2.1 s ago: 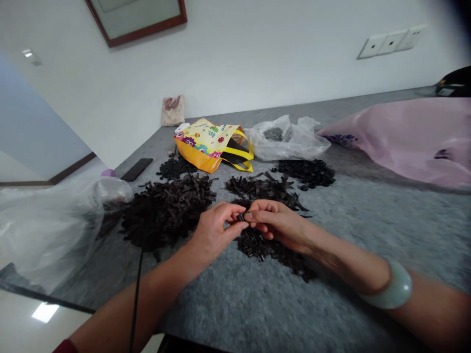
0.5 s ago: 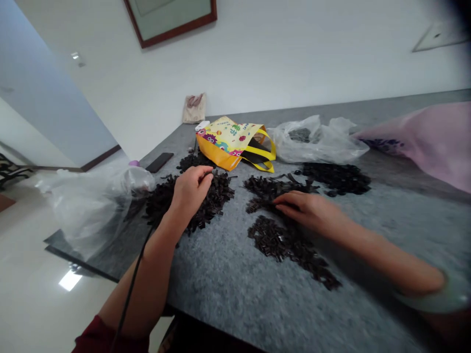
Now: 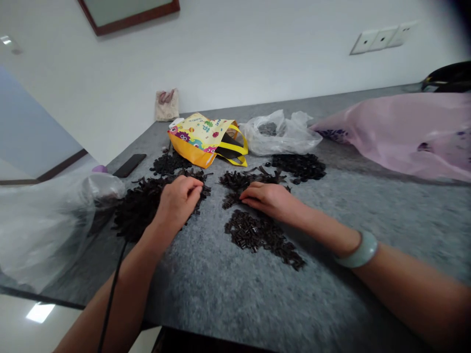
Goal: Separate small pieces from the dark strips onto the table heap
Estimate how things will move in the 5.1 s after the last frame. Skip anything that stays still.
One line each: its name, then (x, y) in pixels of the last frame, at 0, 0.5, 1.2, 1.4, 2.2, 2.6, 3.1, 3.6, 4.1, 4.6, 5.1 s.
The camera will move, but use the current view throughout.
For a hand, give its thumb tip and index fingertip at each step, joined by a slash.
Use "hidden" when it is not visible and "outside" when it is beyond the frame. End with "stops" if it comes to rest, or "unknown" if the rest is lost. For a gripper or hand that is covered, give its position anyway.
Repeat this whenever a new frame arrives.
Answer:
short black strip: hidden hidden (236, 194) (231, 193) (229, 198) (228, 198) (228, 198) (227, 199) (227, 201) (227, 203) (230, 196)
left hand: (198, 188)/(203, 188) (224, 219)/(231, 224) (228, 218)/(229, 222) (225, 204)/(224, 205) (225, 203)/(225, 197) (226, 203)/(225, 197) (227, 204)/(225, 197) (229, 202)/(227, 198) (227, 201)/(224, 200) (226, 203)/(224, 199) (226, 201)/(226, 191)
right hand: (245, 200)/(240, 202) (249, 197)/(244, 198) (237, 192)/(234, 192) (231, 193)/(229, 188) (226, 199)/(232, 198) (227, 198)/(234, 198) (225, 197)/(232, 198) (226, 198)/(230, 201) (227, 204)/(227, 201) (229, 207)/(228, 207) (231, 197)/(231, 198)

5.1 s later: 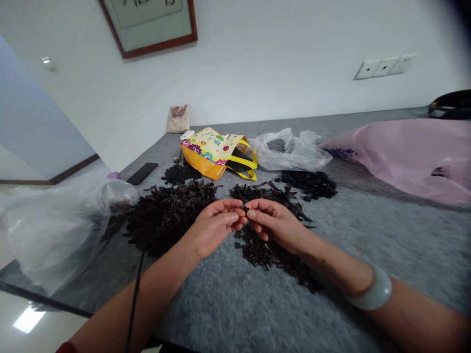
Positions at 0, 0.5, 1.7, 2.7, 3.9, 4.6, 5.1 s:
short black strip: (245, 210) (242, 211) (243, 220) (242, 221) (247, 225) (246, 219) (247, 219)
small black buckle: (244, 209) (240, 210) (242, 220) hidden hidden hidden hidden
left hand: (241, 215)/(240, 205) (241, 211)/(237, 213) (242, 219)/(236, 218) (240, 221)/(240, 214) (247, 229)/(244, 227) (247, 225)/(245, 218) (247, 225)/(246, 218)
right hand: (246, 211)/(244, 212) (244, 215)/(243, 216) (245, 222)/(242, 220) (245, 227)/(242, 226) (251, 223)/(252, 229) (248, 215)/(250, 224) (251, 212)/(249, 217)

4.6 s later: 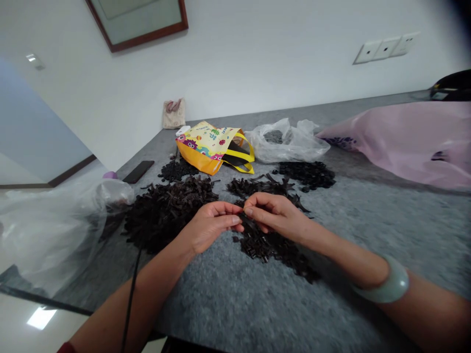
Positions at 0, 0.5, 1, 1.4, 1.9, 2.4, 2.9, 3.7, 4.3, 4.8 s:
left hand: (243, 219)/(241, 213) (243, 220)/(242, 213) (240, 219)/(240, 210) (238, 213)/(239, 208) stops
right hand: (244, 209)/(246, 218) (246, 206)/(245, 211) (243, 216)/(242, 215) (245, 210)/(244, 213) (243, 212)/(242, 212) (240, 207)/(243, 216) (240, 213)/(242, 214) (241, 208)/(241, 213) (243, 215)/(232, 208) (243, 215)/(237, 212)

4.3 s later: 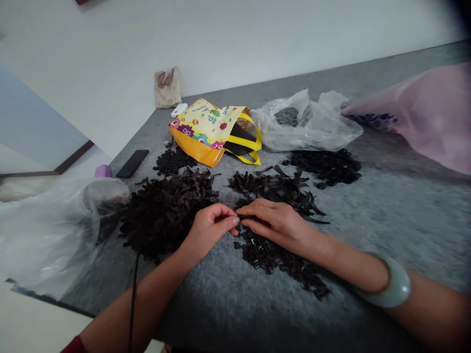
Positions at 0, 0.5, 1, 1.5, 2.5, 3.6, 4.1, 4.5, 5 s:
left hand: (239, 219)/(237, 220) (239, 223)/(234, 225) (237, 222)/(227, 224) (240, 221)/(240, 222) (240, 222)/(236, 225) (239, 221)/(238, 225) (239, 223)/(233, 225) (238, 223)/(234, 226) (242, 225)/(236, 223)
right hand: (245, 225)/(233, 216) (245, 226)/(238, 222) (247, 224)/(241, 221) (245, 223)/(240, 219) (243, 226)/(240, 222) (244, 226)/(237, 220) (242, 228)/(237, 211) (242, 225)/(240, 220) (241, 223)/(243, 223)

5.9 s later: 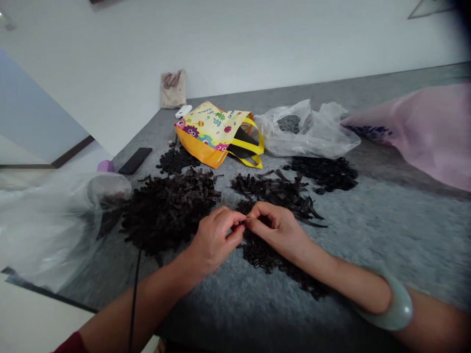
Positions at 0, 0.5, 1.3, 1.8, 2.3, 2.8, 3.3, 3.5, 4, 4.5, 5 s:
short black strip: (246, 220) (244, 216) (241, 221) (243, 222) (245, 221) (245, 219) (228, 201) (218, 196) hidden hidden hidden
left hand: (240, 225)/(247, 226) (240, 215)/(242, 216) (239, 218)/(235, 222) (241, 219)/(236, 223) (244, 221)/(238, 226) (246, 221)/(243, 220) (224, 204)/(227, 204) (212, 196)/(213, 199) (170, 208)/(174, 201) (238, 224)/(245, 223) (237, 221)/(245, 223)
right hand: (247, 218)/(254, 229) (244, 218)/(251, 225) (243, 224)/(240, 224) (243, 224)/(243, 224) (247, 220)/(251, 227) (246, 219)/(252, 225) (253, 204)/(252, 205) (259, 198)/(260, 199) (293, 213)/(287, 215) (277, 224)/(276, 232) (276, 224)/(277, 230)

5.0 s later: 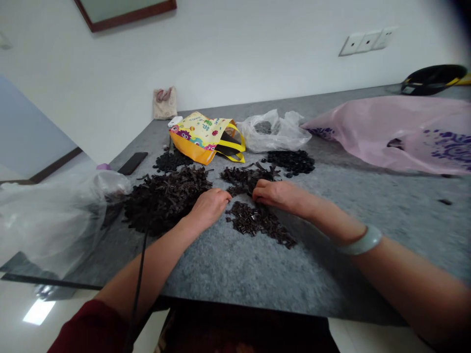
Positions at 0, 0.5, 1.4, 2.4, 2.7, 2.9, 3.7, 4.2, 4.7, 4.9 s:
short black strip: hidden (247, 193) (241, 196) (242, 197) stops
left hand: (226, 202)/(233, 203) (238, 205)/(241, 201) (236, 199)/(236, 194) (236, 200)/(238, 194) (237, 201)/(239, 195) (237, 202)/(239, 196) (238, 202)/(241, 197) (237, 203)/(241, 198) (239, 203)/(241, 199) (242, 202)/(240, 197)
right hand: (256, 199)/(258, 205) (248, 190)/(251, 194) (246, 201)/(243, 197) (245, 199)/(245, 197) (245, 199)/(246, 198) (243, 200)/(244, 199) (243, 199)/(247, 198) (242, 199)/(246, 199) (244, 200)/(244, 204) (242, 200)/(244, 204)

